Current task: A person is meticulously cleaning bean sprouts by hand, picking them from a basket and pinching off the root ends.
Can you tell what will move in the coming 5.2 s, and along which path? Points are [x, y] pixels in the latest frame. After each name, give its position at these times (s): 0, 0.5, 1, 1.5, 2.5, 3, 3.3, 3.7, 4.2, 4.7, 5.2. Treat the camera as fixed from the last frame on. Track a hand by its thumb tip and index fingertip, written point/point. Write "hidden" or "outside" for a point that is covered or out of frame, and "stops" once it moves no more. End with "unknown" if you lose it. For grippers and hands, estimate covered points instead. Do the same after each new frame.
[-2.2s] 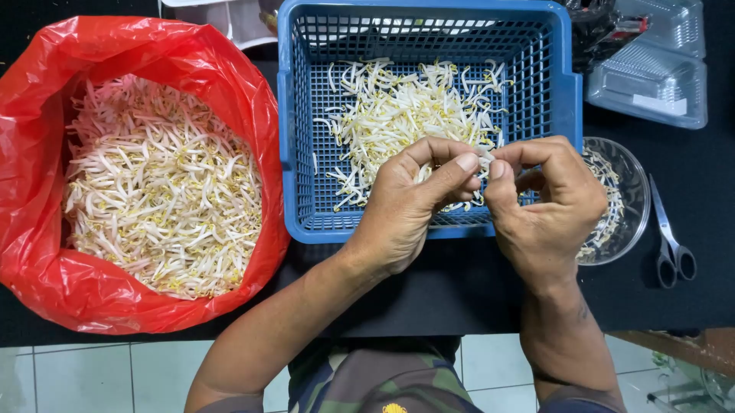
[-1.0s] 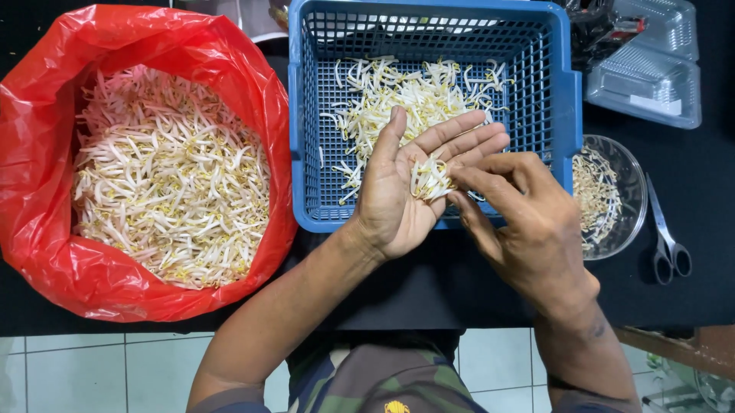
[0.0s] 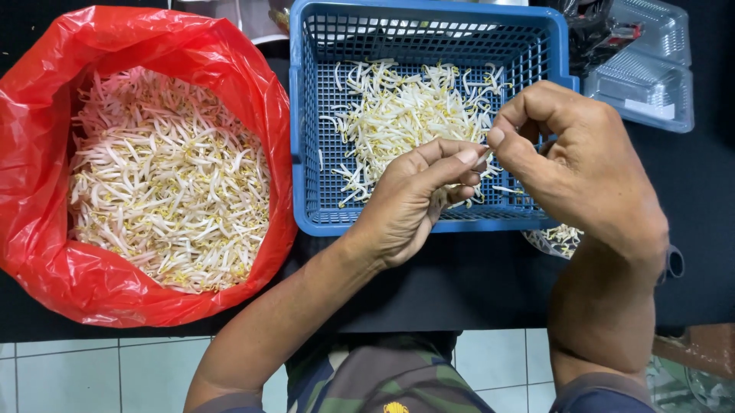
handful of bean sprouts: [438, 197] [434, 184] [436, 188] [428, 184] [451, 179] [446, 175] [443, 179] [450, 185] [450, 183] stops
single bean sprout: [485, 153] [465, 137] [461, 136] [508, 137] hidden hidden hidden hidden hidden hidden hidden
single bean sprout: hidden hidden hidden hidden hidden [487, 167] [490, 153] [507, 135] [517, 133] [521, 137] hidden
left hand: [472, 155]/[481, 155] [457, 141]/[463, 138] [454, 142]/[463, 140] [449, 146]/[462, 131] [393, 112]/[490, 104] [415, 117]/[483, 105] [438, 128]/[484, 118] [446, 132]/[500, 142] [448, 130]/[504, 144] [442, 128]/[498, 130] [439, 125]/[499, 128]
right hand: [492, 128]/[500, 147] [482, 159]/[493, 146] [475, 146]/[475, 148] [532, 141]/[530, 146] [466, 211]/[489, 210] [504, 166]/[501, 181] [506, 157]/[506, 174] [525, 140]/[523, 156] [539, 145]/[538, 158] [551, 129]/[542, 157] [526, 137]/[528, 146]

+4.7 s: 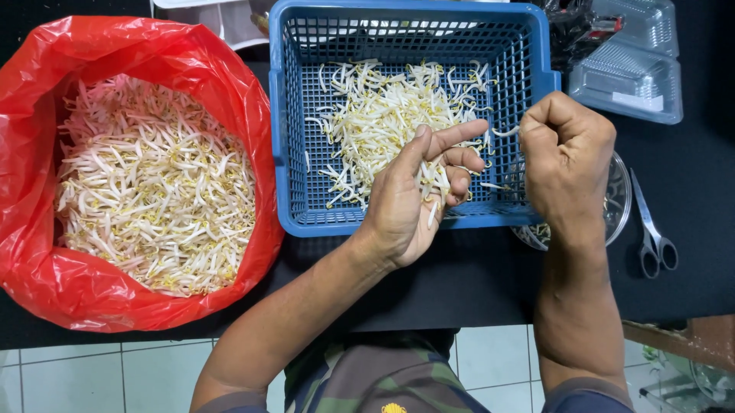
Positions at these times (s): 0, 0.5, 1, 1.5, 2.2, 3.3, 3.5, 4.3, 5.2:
handful of bean sprouts: [432, 180] [432, 177] [435, 179] [433, 184] hidden [430, 175] [429, 176] hidden [431, 158]
single bean sprout: hidden hidden hidden [428, 163] [469, 138] hidden hidden hidden hidden
single bean sprout: hidden hidden hidden hidden hidden hidden [447, 175] [468, 137] hidden
left hand: [426, 126]/[482, 126] [422, 122]/[483, 124] [418, 122]/[486, 119] [421, 124]/[482, 119] [474, 149]/[475, 148] [391, 112]/[469, 117] [408, 120]/[468, 121] [473, 148]/[475, 142] [422, 97]/[458, 117]
right hand: [535, 123]/[527, 151] [511, 133]/[512, 141] [608, 165]/[600, 155] [435, 176]/[443, 165] [486, 140]/[485, 141] [441, 207]/[420, 204] [459, 176]/[465, 168] [482, 140]/[490, 150] [600, 186]/[599, 183]

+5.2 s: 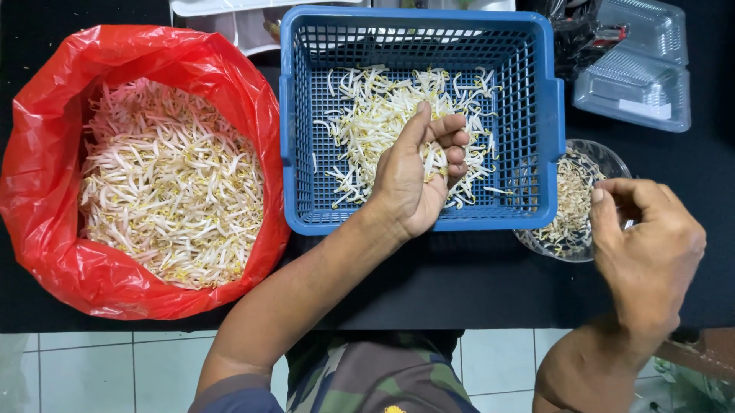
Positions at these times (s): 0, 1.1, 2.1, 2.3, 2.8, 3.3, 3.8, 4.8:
handful of bean sprouts: [434, 162] [449, 144] hidden hidden [464, 161] [461, 168] [471, 179] [469, 177]
left hand: [426, 103]/[461, 122] [411, 80]/[491, 80] [480, 100]/[492, 97] [490, 106]/[487, 104] [496, 110]/[496, 118] [436, 102]/[502, 114] [463, 111]/[521, 126] [453, 114]/[513, 124]
right hand: [602, 192]/[601, 188] [460, 117]/[469, 128] [496, 114]/[493, 120] [495, 107]/[497, 114] [511, 114]/[509, 134] [626, 164]/[617, 215] [526, 154]/[498, 147] [486, 143]/[478, 130]

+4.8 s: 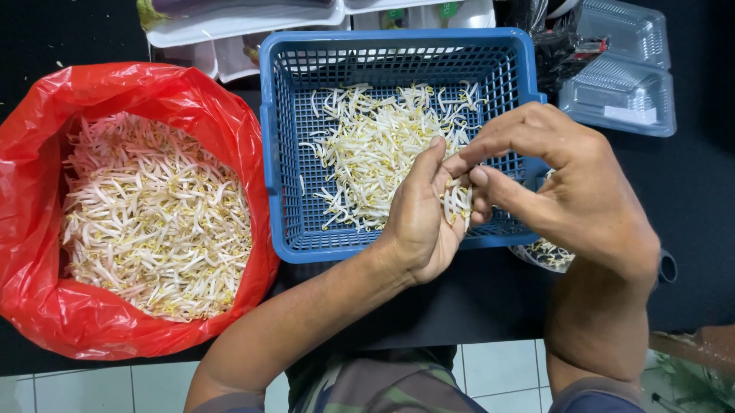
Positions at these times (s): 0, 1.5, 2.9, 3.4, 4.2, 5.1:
handful of bean sprouts: [457, 200] [441, 191] [448, 184] [439, 181] hidden hidden
single bean sprout: hidden hidden hidden [472, 164] [492, 126] [469, 130]
left hand: [438, 138]/[499, 145] [464, 140]/[468, 139] [380, 120]/[478, 108] [416, 128]/[478, 121] [483, 146]/[492, 145] [476, 137]/[481, 138]
right hand: [471, 173]/[462, 160] [471, 140]/[486, 138] [438, 222]/[462, 215] [483, 179]/[495, 193] [492, 148]/[500, 137] [491, 127]/[503, 135]

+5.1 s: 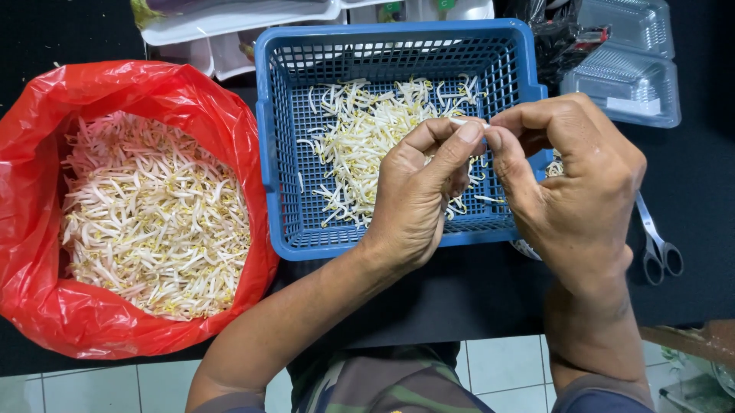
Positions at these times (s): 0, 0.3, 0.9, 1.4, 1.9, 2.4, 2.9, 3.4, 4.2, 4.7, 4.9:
handful of bean sprouts: hidden [444, 180] [442, 186] [461, 190] [454, 190] [456, 190] [456, 191] [456, 193] [460, 197] [445, 178] [452, 183]
left hand: [472, 130]/[478, 131] [474, 129]/[478, 144] [407, 114]/[488, 135] [406, 111]/[513, 127] [414, 114]/[502, 126] [487, 147]/[488, 134] [484, 142]/[488, 131] [484, 142]/[491, 145] [489, 146]/[493, 151] [396, 104]/[494, 112] [405, 105]/[506, 109]
right hand: [488, 119]/[500, 127] [491, 129]/[500, 137] [601, 195]/[601, 196] [465, 205]/[466, 171] [472, 193]/[462, 175] [495, 125]/[502, 127] [487, 126]/[502, 135] [493, 139]/[502, 145] [507, 139]/[511, 154] [597, 196]/[594, 193] [616, 203]/[598, 189]

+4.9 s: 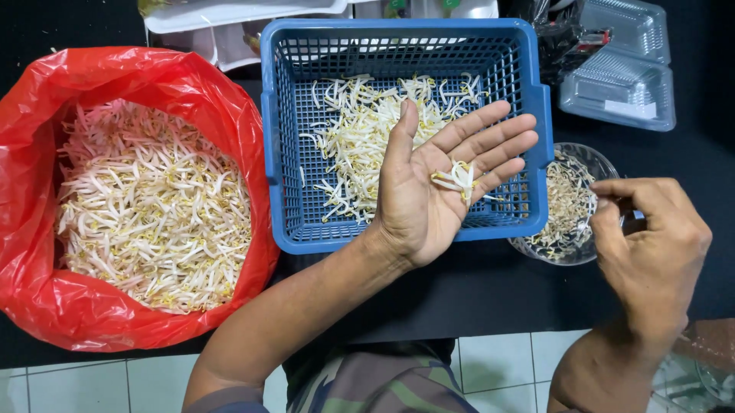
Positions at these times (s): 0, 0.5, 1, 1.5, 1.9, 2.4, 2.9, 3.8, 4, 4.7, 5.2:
handful of bean sprouts: [455, 180] [459, 185] [462, 187] [449, 177] [438, 169] [461, 181] [472, 197] hidden hidden [459, 182] [462, 186]
left hand: [410, 101]/[509, 108] [417, 113]/[504, 115] [477, 158]/[502, 137] [499, 149]/[497, 139] [429, 107]/[469, 122] [418, 109]/[502, 117] [446, 125]/[520, 141] [514, 170]/[510, 170] [506, 162]/[500, 170] [411, 105]/[509, 114] [411, 119]/[504, 116]
right hand: [613, 203]/[596, 189] [469, 201]/[483, 189] [513, 156]/[511, 158] [491, 146]/[501, 153] [611, 184]/[601, 180] [560, 200]/[562, 196] [492, 214]/[497, 182] [520, 161]/[522, 163] [513, 159]/[515, 161] [601, 194]/[596, 189] [485, 204]/[485, 204]

